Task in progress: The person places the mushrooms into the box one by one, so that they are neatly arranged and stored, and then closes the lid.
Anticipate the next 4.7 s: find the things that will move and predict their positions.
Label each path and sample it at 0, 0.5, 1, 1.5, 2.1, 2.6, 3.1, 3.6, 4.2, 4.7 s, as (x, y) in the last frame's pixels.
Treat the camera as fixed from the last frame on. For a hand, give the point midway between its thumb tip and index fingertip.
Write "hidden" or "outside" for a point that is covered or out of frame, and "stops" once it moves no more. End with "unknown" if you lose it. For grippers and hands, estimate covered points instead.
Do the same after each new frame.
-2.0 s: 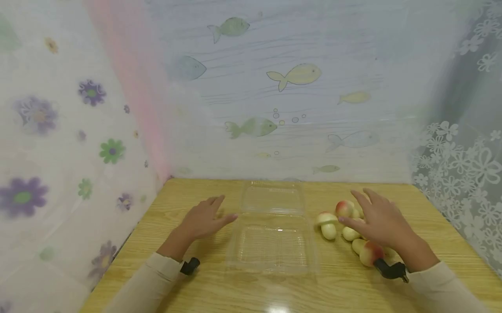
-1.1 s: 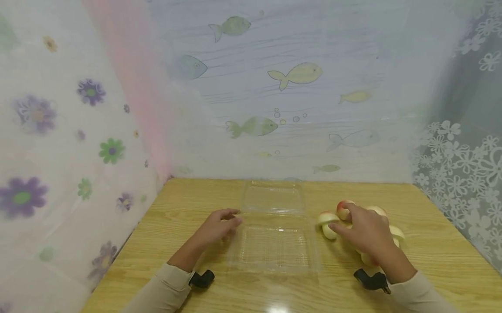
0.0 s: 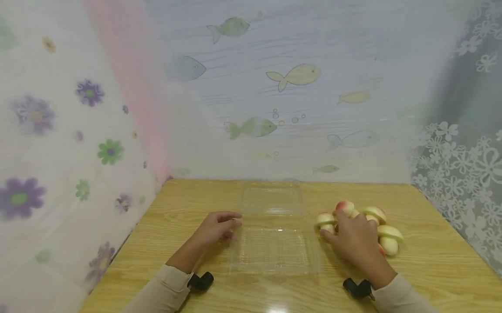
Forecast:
cream mushroom with pink-tinged cap: (326, 224) (327, 223) (326, 217) (325, 208) (317, 205) (307, 204) (295, 203) (281, 208) (269, 218) (261, 218)
right hand: (325, 222) (326, 220) (324, 215) (323, 207) (315, 204) (306, 201) (293, 200) (278, 207) (267, 216) (259, 217)

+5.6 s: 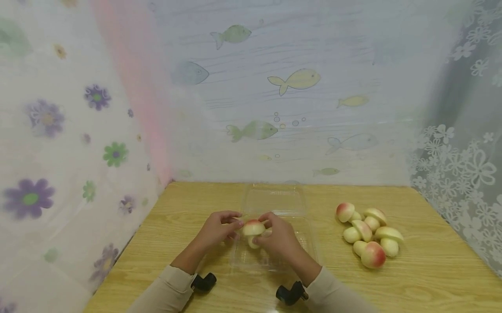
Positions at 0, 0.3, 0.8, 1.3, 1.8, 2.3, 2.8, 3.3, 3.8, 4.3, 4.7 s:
right hand: (253, 231) (253, 230) (253, 229) (255, 228) (256, 229) (256, 227) (260, 223) (274, 218) (302, 214) (334, 215) (367, 213)

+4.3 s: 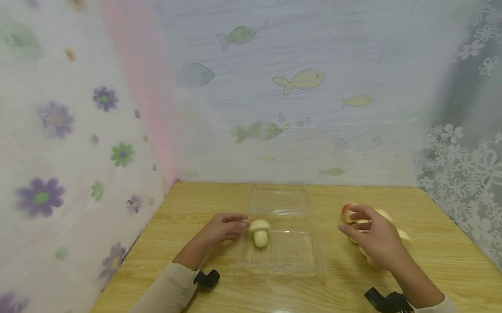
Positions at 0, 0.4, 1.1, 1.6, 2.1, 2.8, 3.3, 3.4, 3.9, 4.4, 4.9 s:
cream mushroom with pink-tinged cap: (402, 239) (402, 239) (402, 239) (402, 239) (402, 239) (395, 241) (395, 233) (395, 232) (390, 222) (382, 211) (366, 199)
right hand: (340, 216) (373, 213) (400, 225) (400, 232) (399, 233) (402, 233) (402, 225) (402, 224) (397, 214) (389, 204) (372, 192)

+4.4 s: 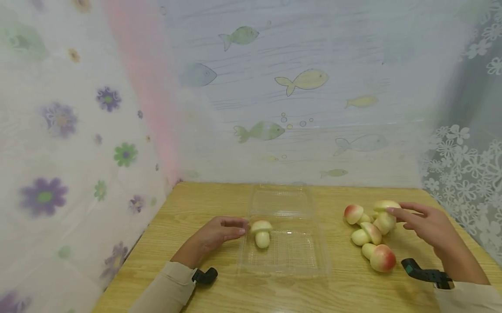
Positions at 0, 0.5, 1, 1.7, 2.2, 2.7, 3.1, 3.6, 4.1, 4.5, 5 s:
cream mushroom with pink-tinged cap: (386, 213) (370, 201) (356, 201) (336, 204) (325, 204) (309, 204) (300, 208) (290, 216) (284, 224) (284, 227) (284, 229)
right hand: (394, 205) (376, 194) (359, 193) (337, 197) (327, 197) (310, 198) (300, 204) (290, 214) (284, 220) (284, 223) (283, 227)

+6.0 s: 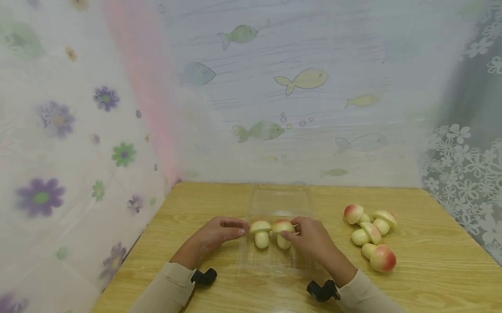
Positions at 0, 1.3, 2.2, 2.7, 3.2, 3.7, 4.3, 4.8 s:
right hand: (283, 228) (283, 232) (285, 226) (293, 215) (316, 201) (331, 195) (342, 198) (346, 205)

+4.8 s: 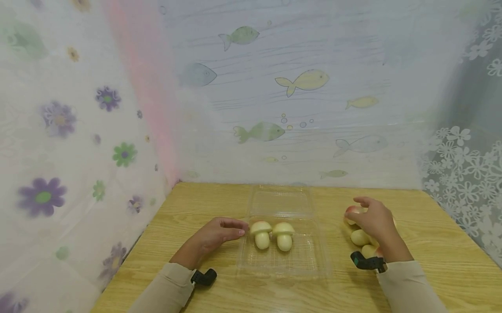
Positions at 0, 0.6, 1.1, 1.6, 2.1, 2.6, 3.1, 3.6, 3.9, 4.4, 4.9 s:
cream mushroom with red-topped cap: (355, 217) (355, 216) (356, 217) (355, 213) (354, 208) (350, 203) (344, 202) (336, 203) (330, 204) (321, 209) (313, 215)
right hand: (346, 206) (350, 210) (352, 211) (352, 208) (352, 201) (350, 201) (346, 199) (338, 193) (330, 195) (321, 200) (311, 209)

